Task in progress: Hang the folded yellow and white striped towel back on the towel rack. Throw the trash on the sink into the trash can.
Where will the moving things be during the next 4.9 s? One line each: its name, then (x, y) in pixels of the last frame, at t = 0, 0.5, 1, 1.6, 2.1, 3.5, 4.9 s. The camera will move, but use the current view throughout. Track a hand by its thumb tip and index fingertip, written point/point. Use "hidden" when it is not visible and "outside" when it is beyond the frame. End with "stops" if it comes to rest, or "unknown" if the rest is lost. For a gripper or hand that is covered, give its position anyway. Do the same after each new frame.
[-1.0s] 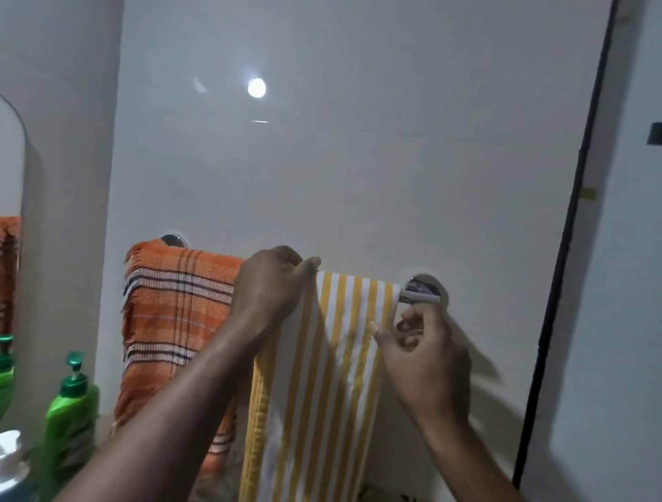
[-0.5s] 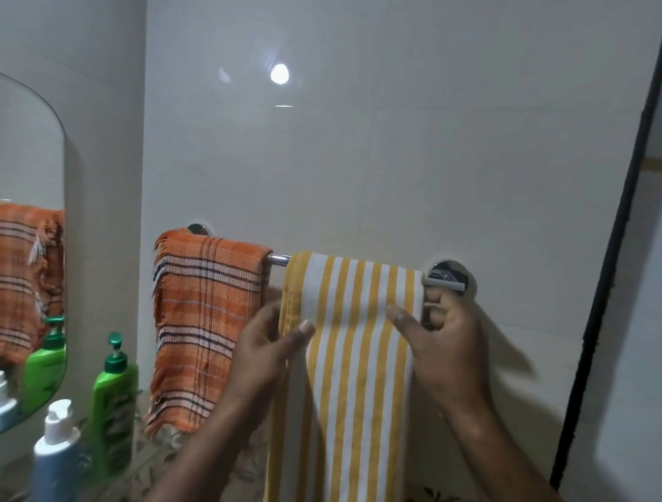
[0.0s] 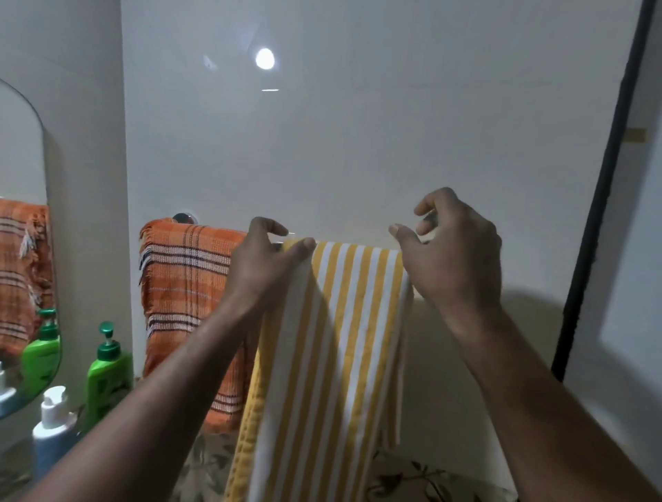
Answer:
yellow and white striped towel: (324, 375) (335, 366) (346, 361) (349, 349) (347, 337) (337, 329) (272, 445)
left hand: (311, 235)/(287, 227) (298, 271)/(298, 263) (310, 273)/(281, 247) (312, 373)/(307, 362) (293, 389)/(299, 414) (294, 438)/(282, 435) outside
right hand: (396, 227)/(423, 216) (386, 290)/(392, 293) (401, 274)/(431, 284) (363, 398)/(379, 417) (356, 438)/(394, 467) (371, 449)/(392, 442) outside

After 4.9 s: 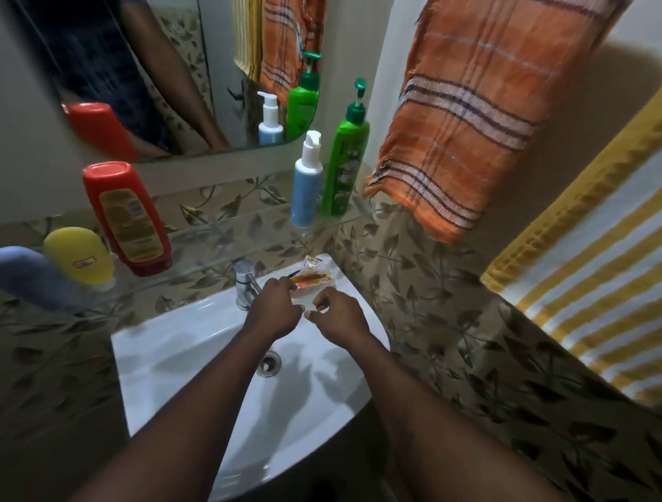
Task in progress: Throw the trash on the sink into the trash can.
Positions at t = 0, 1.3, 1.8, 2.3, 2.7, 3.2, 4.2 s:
orange carton and wrapper trash: (310, 277) (318, 270) (307, 299) (186, 420) outside outside outside
left hand: (304, 306)/(294, 288) (300, 286)/(293, 269) (288, 319)/(271, 289) (156, 461)/(137, 410) outside outside outside
right hand: (305, 312)/(316, 306) (316, 279)/(322, 257) (310, 314)/(317, 270) (197, 447)/(205, 365) outside/(64, 494) outside outside

